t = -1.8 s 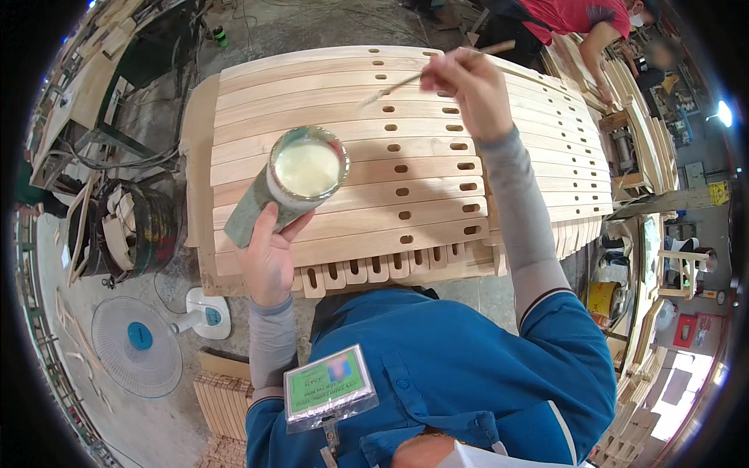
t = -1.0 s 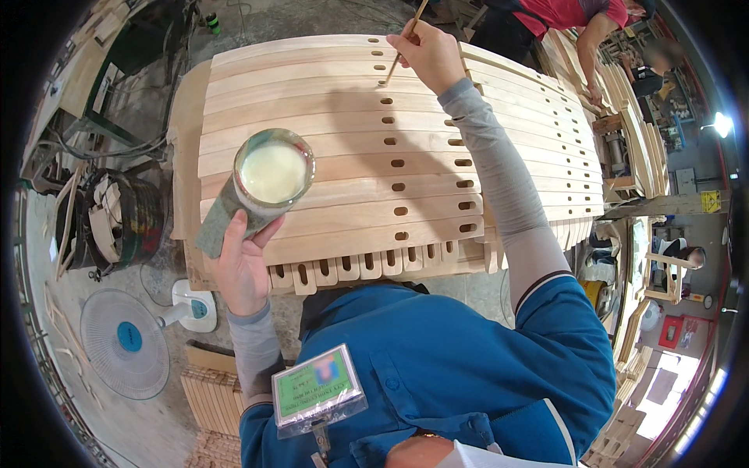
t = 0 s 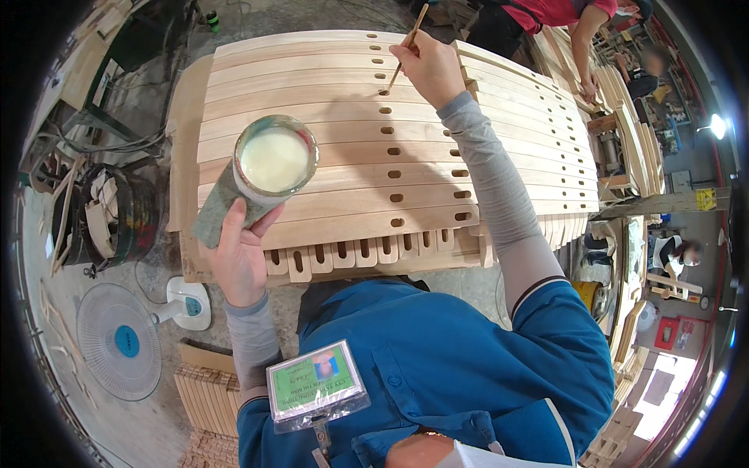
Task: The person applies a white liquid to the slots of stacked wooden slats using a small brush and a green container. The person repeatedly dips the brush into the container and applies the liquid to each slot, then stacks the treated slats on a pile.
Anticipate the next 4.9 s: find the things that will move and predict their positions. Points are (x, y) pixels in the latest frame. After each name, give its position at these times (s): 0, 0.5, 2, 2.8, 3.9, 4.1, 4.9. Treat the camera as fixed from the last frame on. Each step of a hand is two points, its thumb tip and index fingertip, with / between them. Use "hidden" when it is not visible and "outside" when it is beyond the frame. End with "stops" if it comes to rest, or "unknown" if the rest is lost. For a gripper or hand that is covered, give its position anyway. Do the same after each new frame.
green-stained round glue container: (275, 159) (322, 142) (333, 143) (352, 139) (365, 132) (364, 130) (349, 133)
thin wooden brush: (407, 47) (466, 92) (472, 68) (500, 91) (494, 64) (460, 52) (492, 58)
green sandpaper sheet: (214, 211) (244, 189) (269, 177) (276, 172) (301, 153) (299, 153) (275, 165)
left hand: (235, 203)/(234, 178) (267, 182)/(268, 150) (291, 175)/(293, 152) (301, 168)/(301, 142) (324, 153)/(324, 134) (322, 154)/(322, 134) (300, 163)/(301, 138)
right hand: (391, 48)/(404, 52) (499, 79)/(485, 78) (460, 60)/(467, 68) (523, 83)/(513, 81) (491, 51)/(493, 58) (446, 49)/(452, 55) (484, 55)/(485, 57)

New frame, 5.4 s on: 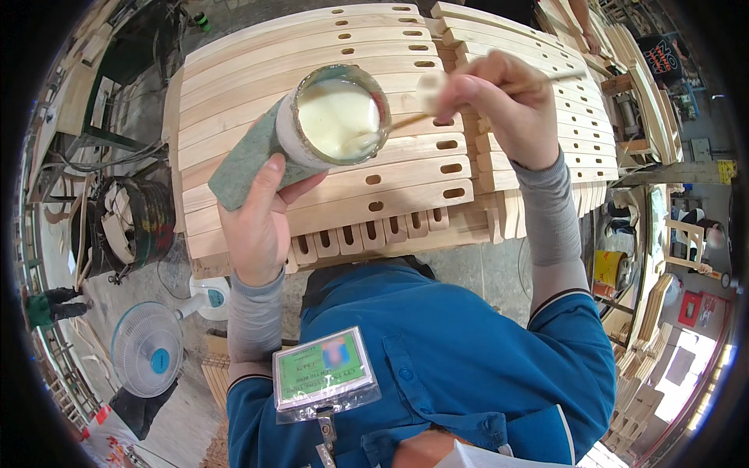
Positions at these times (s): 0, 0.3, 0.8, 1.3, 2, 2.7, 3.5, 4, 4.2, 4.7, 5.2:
green-stained round glue container: (335, 117) (351, 120) (304, 133) (289, 138) (303, 119) (347, 83) (282, 26) (314, 33) (320, 31) (327, 32) (315, 32)
thin wooden brush: (468, 105) (439, 90) (464, 6) outside (473, 16) (439, 42) outside outside outside (396, 11) outside
green sandpaper sheet: (246, 164) (272, 158) (243, 177) (233, 186) (233, 172) (271, 118) (232, 61) (252, 58) (256, 54) (261, 56) (253, 58)
left hand: (272, 156)/(275, 123) (297, 154)/(299, 127) (264, 169)/(268, 148) (252, 178)/(254, 157) (254, 163)/(254, 136) (296, 113)/(301, 91) (247, 56)/(252, 44) (272, 53)/(279, 41) (276, 49)/(285, 39) (281, 48)/(292, 35) (272, 52)/(280, 41)
right hand: (461, 89)/(460, 92) (459, 79)/(451, 78) outside outside (475, 8)/(469, 9) (461, 27)/(450, 37) outside outside outside outside/(405, 5) outside

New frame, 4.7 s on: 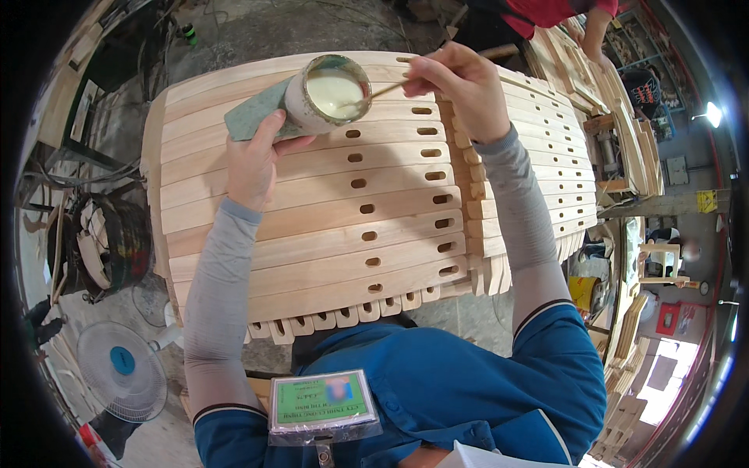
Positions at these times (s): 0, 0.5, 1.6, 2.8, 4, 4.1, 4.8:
green-stained round glue container: (330, 94) (315, 88) (301, 86) (151, 204) (282, 261) (283, 266) (270, 248)
thin wooden brush: (412, 81) (473, 41) (420, 15) (447, 177) (472, 331) (461, 330) (439, 166)
green sandpaper sheet: (254, 116) (243, 113) (233, 114) (137, 245) (192, 305) (192, 311) (203, 292)
left hand: (277, 110)/(290, 91) (266, 109)/(274, 94) (257, 109)/(263, 95) (139, 237)/(157, 218) (210, 303)/(213, 265) (213, 306)/(217, 267) (223, 285)/(228, 256)
right hand: (420, 65)/(421, 73) (478, 28)/(475, 35) (399, 17)/(415, 23) (437, 168)/(449, 137) (488, 334)/(482, 314) (470, 336)/(464, 317) (446, 155)/(440, 155)

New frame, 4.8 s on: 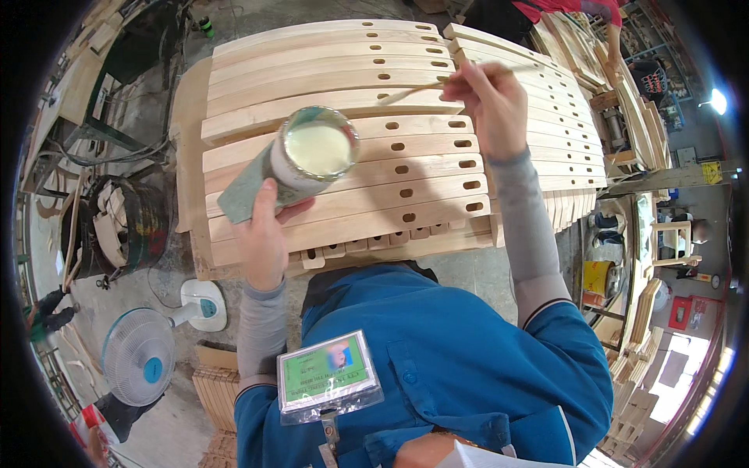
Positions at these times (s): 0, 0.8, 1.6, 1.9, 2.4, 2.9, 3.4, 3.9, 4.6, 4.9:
green-stained round glue container: (315, 150) (279, 159) (330, 81) (331, 82) (330, 85) (322, 85) (319, 85) (318, 85) (302, 86) (299, 85)
thin wooden brush: (459, 82) (415, 51) (497, 69) (479, 61) (461, 60) (507, 71) (492, 74) (472, 57) (511, 76) (415, 96)
green sandpaper sheet: (243, 191) (222, 206) (268, 111) (268, 112) (269, 114) (264, 116) (264, 116) (262, 117) (251, 120) (249, 120)
left hand: (266, 181)/(272, 160) (237, 198)/(243, 181) (283, 105)/(281, 95) (285, 108)/(281, 96) (286, 108)/(282, 98) (282, 112)/(277, 100) (280, 112)/(277, 100) (277, 114)/(272, 102) (267, 113)/(267, 101) (266, 111)/(268, 98)
right hand: (464, 72)/(459, 75) (399, 47)/(411, 51) (487, 60)/(487, 65) (458, 66)/(462, 68) (444, 65)/(452, 66) (500, 61)/(497, 66) (487, 72)/(486, 71) (457, 60)/(461, 59) (516, 83)/(517, 78) (428, 122)/(421, 80)

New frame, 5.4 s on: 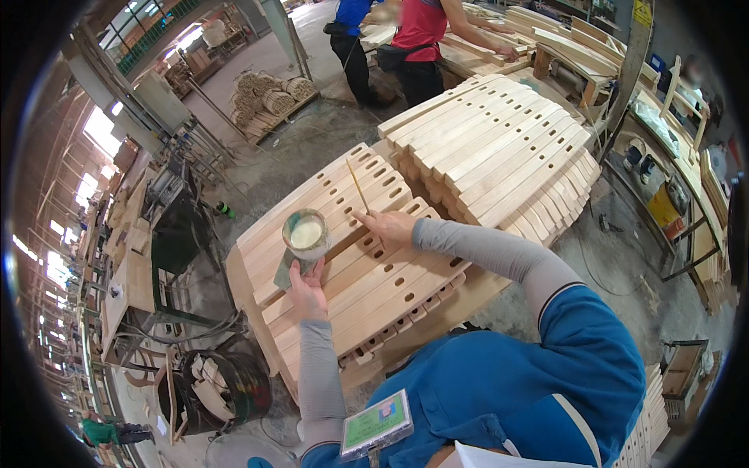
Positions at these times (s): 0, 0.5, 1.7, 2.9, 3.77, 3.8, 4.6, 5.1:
green-stained round glue container: (305, 235) (306, 232) (502, 192) (493, 163) (487, 168) (487, 169) (495, 159) (500, 155)
thin wooden brush: (364, 201) (411, 234) (654, 260) (560, 119) (556, 124) (556, 126) (555, 130) (552, 123)
green sandpaper sheet: (286, 271) (284, 268) (478, 218) (486, 177) (483, 188) (483, 188) (487, 182) (490, 177)
left hand: (290, 265)/(292, 253) (289, 261)/(295, 253) (489, 211)/(486, 206) (490, 173)/(481, 171) (484, 182)/(471, 181) (483, 183)/(471, 181) (488, 174)/(475, 175) (489, 172)/(478, 172)
right hand: (374, 232)/(350, 210) (388, 261)/(385, 232) (647, 261)/(646, 253) (558, 130)/(555, 126) (554, 136)/(552, 132) (554, 137)/(552, 132) (551, 135)/(547, 134) (549, 134)/(543, 132)

